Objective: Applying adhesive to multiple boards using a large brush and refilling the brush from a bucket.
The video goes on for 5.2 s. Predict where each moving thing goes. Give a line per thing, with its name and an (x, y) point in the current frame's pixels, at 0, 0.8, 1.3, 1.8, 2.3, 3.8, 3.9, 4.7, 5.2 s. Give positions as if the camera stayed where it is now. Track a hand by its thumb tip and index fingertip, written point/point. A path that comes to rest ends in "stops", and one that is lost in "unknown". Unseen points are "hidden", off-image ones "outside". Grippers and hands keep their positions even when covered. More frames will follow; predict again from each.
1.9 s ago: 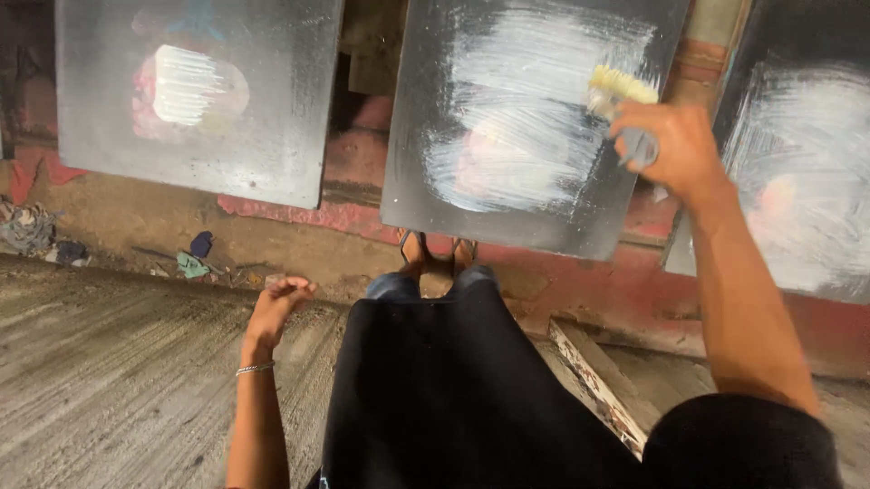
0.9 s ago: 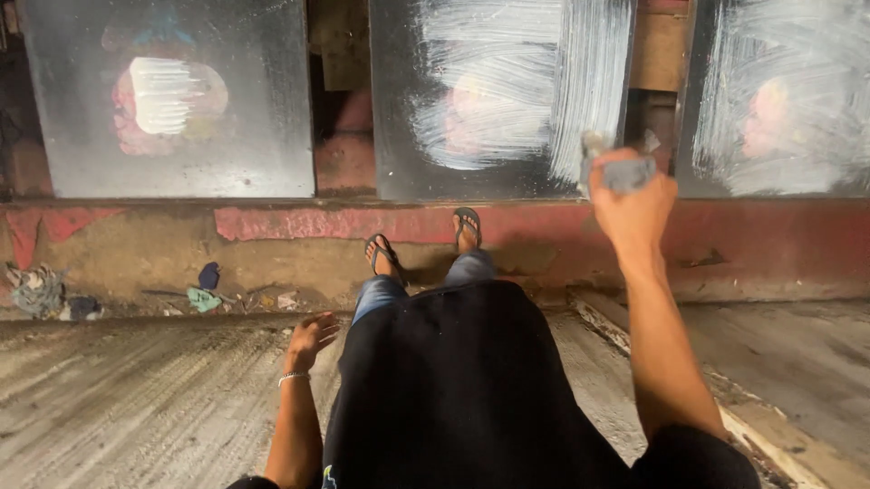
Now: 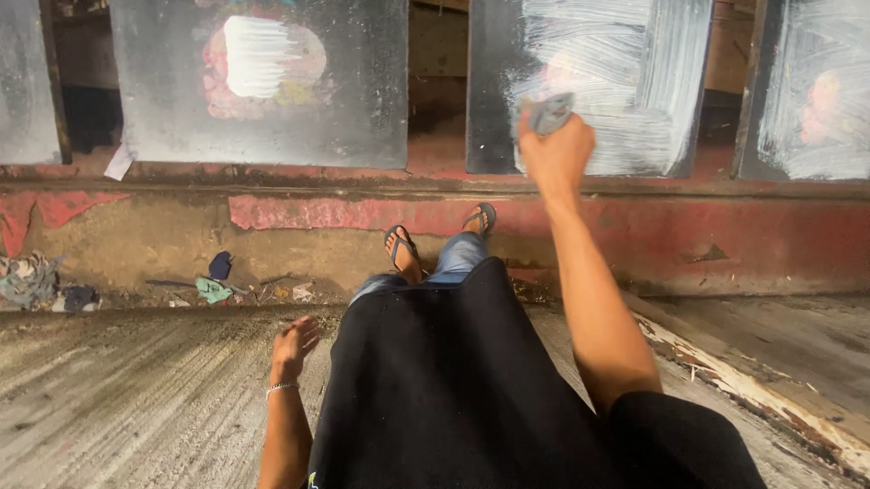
large brush with gray handle: (541, 117) (552, 114) (560, 111) (571, 27) outside outside outside outside (327, 65)
left hand: (308, 322)/(315, 318) (302, 304)/(310, 300) (308, 292)/(312, 291) (287, 270)/(289, 267) (269, 253)/(273, 253) (13, 289)/(18, 283) (8, 294)/(18, 289) (88, 268)/(96, 259) (60, 288)/(82, 286)

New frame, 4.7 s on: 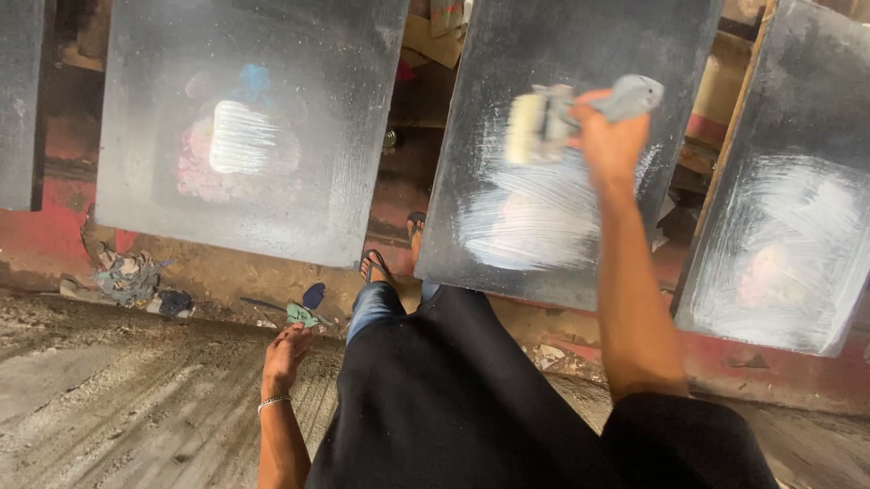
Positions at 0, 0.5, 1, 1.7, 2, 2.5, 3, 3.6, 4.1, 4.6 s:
large brush with gray handle: (571, 117) (636, 265) (651, 199) (475, 260) (614, 286) (447, 273) (498, 83) (586, 266) (648, 183) (575, 97)
left hand: (308, 337)/(307, 325) (277, 349)/(284, 344) (303, 338)/(308, 336) (228, 363)/(237, 353) (196, 387)/(215, 381) (199, 376)/(217, 369) (200, 377)/(211, 372) (201, 342)/(209, 336) (191, 332)/(202, 323) (175, 333)/(176, 316)
right hand: (577, 109)/(581, 104) (642, 297)/(630, 275) (654, 234)/(643, 221) (476, 260)/(479, 260) (609, 269)/(609, 287) (446, 272)/(442, 274) (505, 100)/(490, 93) (595, 265)/(595, 260) (656, 166)/(655, 175) (578, 82)/(577, 88)

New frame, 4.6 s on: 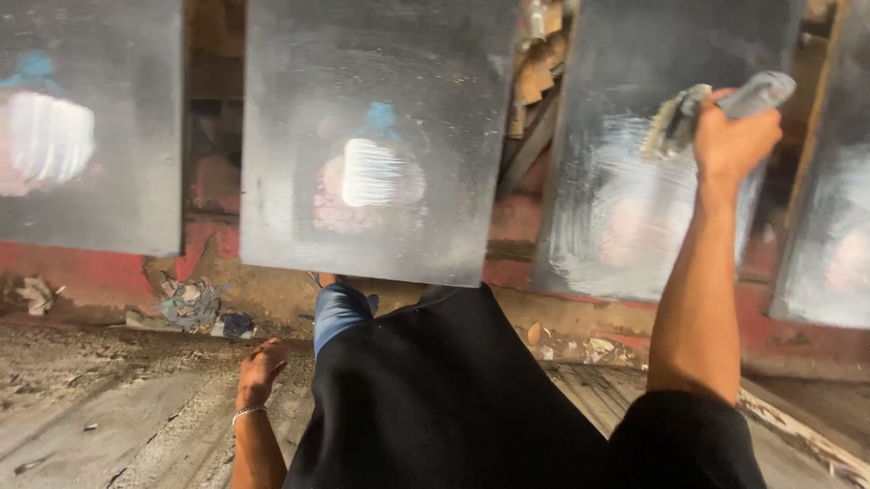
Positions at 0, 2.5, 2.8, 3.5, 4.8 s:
large brush with gray handle: (707, 111) (270, 49) (510, 102) (446, 172) (397, 241)
left hand: (286, 355)/(284, 338) (196, 309)/(205, 305) (169, 350)/(187, 348) (238, 361)/(242, 357) (96, 398)/(118, 390)
right hand: (711, 98)/(708, 103) (272, 51)/(268, 46) (519, 92)/(516, 108) (440, 199)/(441, 192) (394, 227)/(400, 242)

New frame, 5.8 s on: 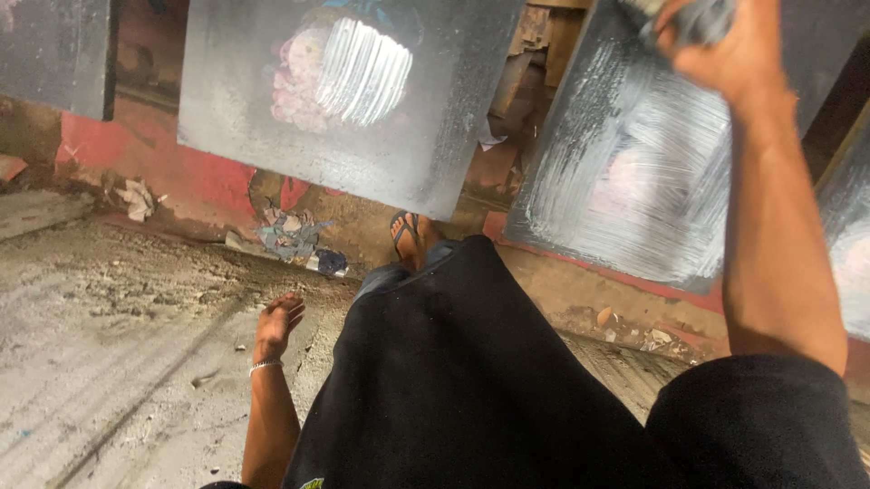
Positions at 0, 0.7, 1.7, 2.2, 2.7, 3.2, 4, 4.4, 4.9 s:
large brush with gray handle: (673, 19) (746, 209) outside (253, 125) (283, 32) outside outside (445, 35) (452, 1)
left hand: (298, 300)/(298, 295) (290, 257)/(287, 251) (181, 215)/(185, 215) (50, 191)/(65, 187) (44, 203)/(69, 200) (96, 220)/(114, 215) (138, 214)/(151, 207) (146, 259)/(162, 252) (174, 245)/(177, 238)
right hand: (662, 46)/(668, 30) (730, 198)/(740, 200) (333, 5)/(348, 20) (256, 136)/(261, 122) (291, 35)/(285, 50) outside outside (446, 94)/(435, 73) (459, 63)/(446, 33)

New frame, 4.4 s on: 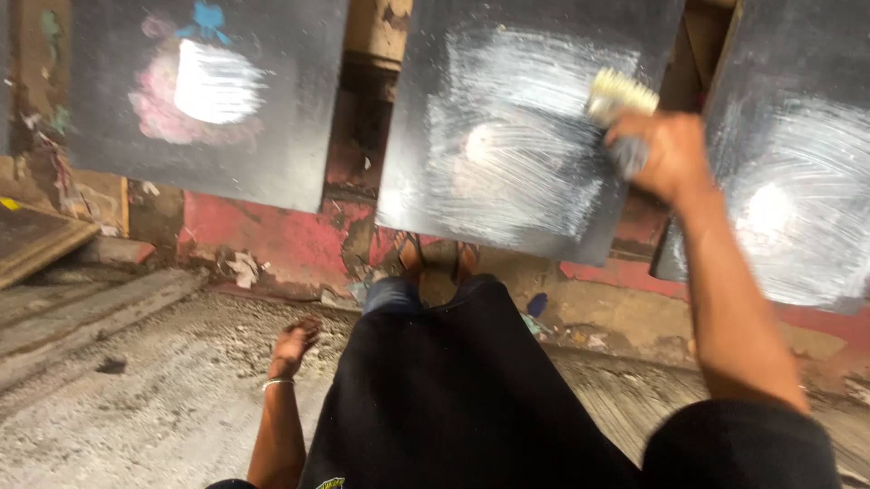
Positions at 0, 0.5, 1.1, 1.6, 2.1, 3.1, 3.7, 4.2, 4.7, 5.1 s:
large brush with gray handle: (623, 120) (621, 93) (560, 225) (492, 204) (418, 203) (449, 71) (337, 122) (85, 37) (52, 115) (181, 90)
left hand: (310, 327)/(319, 319) (344, 313)/(341, 306) (267, 319)/(266, 312) (208, 311)/(211, 306) (212, 303)/(217, 294) (211, 261)/(224, 256) (193, 243)/(203, 242) (92, 236)/(101, 240) (23, 229)/(29, 221) outside/(8, 244)
right hand: (624, 165)/(612, 149) (624, 138)/(616, 116) (551, 222)/(560, 227) (474, 194)/(477, 190) (413, 200)/(421, 202) (450, 57)/(453, 64) (332, 128)/(335, 110) (78, 52)/(107, 54) (68, 133)/(59, 126) (183, 88)/(188, 90)

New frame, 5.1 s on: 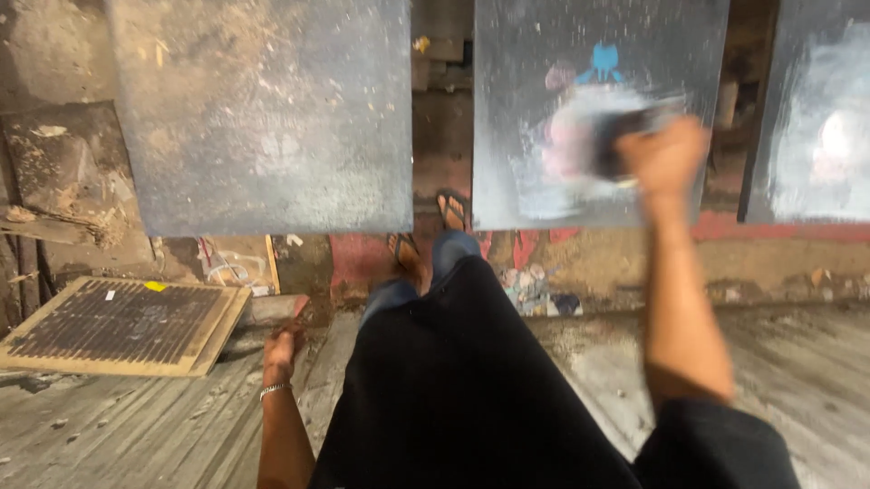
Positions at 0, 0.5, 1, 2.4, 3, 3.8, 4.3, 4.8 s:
large brush with gray handle: (625, 139) (625, 52) (635, 25) (676, 246) (554, 207) (543, 201) (547, 73) outside
left hand: (302, 326)/(304, 321) (324, 319)/(325, 314) (292, 343)/(304, 336) (391, 331)/(383, 326) (318, 320)/(313, 314) (301, 335)/(296, 333) (295, 342)/(293, 337) (301, 316)/(297, 312)
right hand: (631, 137)/(644, 137) (638, 44)/(651, 45) (646, 14)/(650, 10) (676, 275)/(666, 255) (557, 209)/(562, 200) (555, 210)/(540, 209) (543, 83)/(545, 80) outside

